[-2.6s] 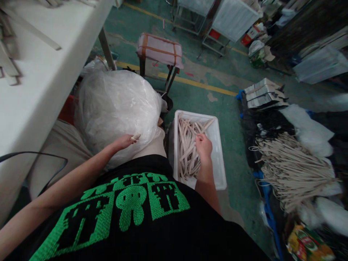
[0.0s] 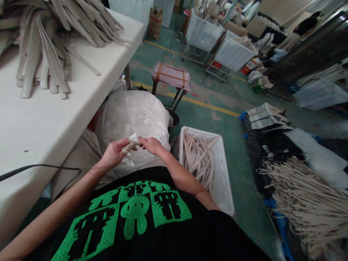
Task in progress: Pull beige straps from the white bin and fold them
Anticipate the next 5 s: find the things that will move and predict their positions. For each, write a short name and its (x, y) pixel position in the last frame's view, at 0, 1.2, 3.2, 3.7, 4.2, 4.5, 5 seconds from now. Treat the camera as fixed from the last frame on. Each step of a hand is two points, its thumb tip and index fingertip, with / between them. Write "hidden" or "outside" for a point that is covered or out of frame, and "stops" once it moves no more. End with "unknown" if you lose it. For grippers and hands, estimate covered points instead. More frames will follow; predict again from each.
bunch of beige straps: hidden hidden (57, 61) (36, 42) (5, 32) (195, 68) (165, 154)
translucent white strip: (133, 139) (161, 115) hidden hidden (145, 144) (136, 139) (136, 143)
left hand: (135, 145)/(135, 150) (144, 151)/(138, 154) unknown
right hand: (138, 135)/(138, 146) (171, 84)/(162, 91) (63, 73)/(56, 74) (42, 62)/(38, 65) (12, 44)/(46, 62) outside (157, 134)/(159, 140)

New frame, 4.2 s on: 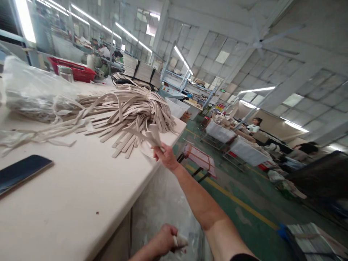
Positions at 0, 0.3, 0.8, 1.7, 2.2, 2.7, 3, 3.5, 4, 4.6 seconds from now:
bunch of beige straps: (151, 139) (276, 212) outside (193, 233) outside outside outside outside outside outside
translucent white strip: (183, 244) (178, 234) (175, 240) (176, 257) (171, 218) (173, 220) (178, 224) (212, 238) (229, 250) outside
left hand: (193, 242)/(182, 249) (184, 225)/(178, 235) (183, 240)/(176, 242) (182, 260)/(175, 260) (169, 225)/(172, 228) (174, 221)/(173, 226) (186, 233)/(181, 237) outside outside outside
right hand: (152, 147)/(153, 151) (288, 176)/(279, 177) (205, 240)/(202, 248) (186, 221)/(187, 221) outside outside outside outside outside outside

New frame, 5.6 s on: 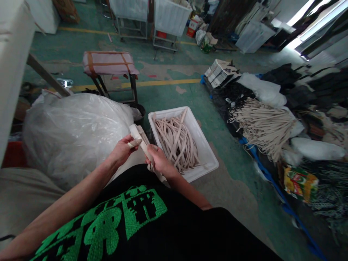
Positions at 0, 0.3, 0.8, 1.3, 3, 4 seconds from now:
bunch of beige straps: (147, 149) (147, 152) (147, 155) (146, 156) (139, 150) (137, 143)
translucent white strip: (134, 130) (131, 131) (131, 136) (130, 136) (136, 117) (116, 184)
left hand: (144, 143)/(140, 138) (140, 142)/(138, 137) (139, 146)/(137, 142) (136, 146)/(134, 144) (127, 158)/(138, 154) (40, 139)/(78, 135)
right hand: (144, 145)/(145, 152) (145, 140)/(144, 149) (144, 163)/(146, 164) (144, 163)/(144, 165) (134, 129)/(134, 138) (137, 134)/(138, 135)

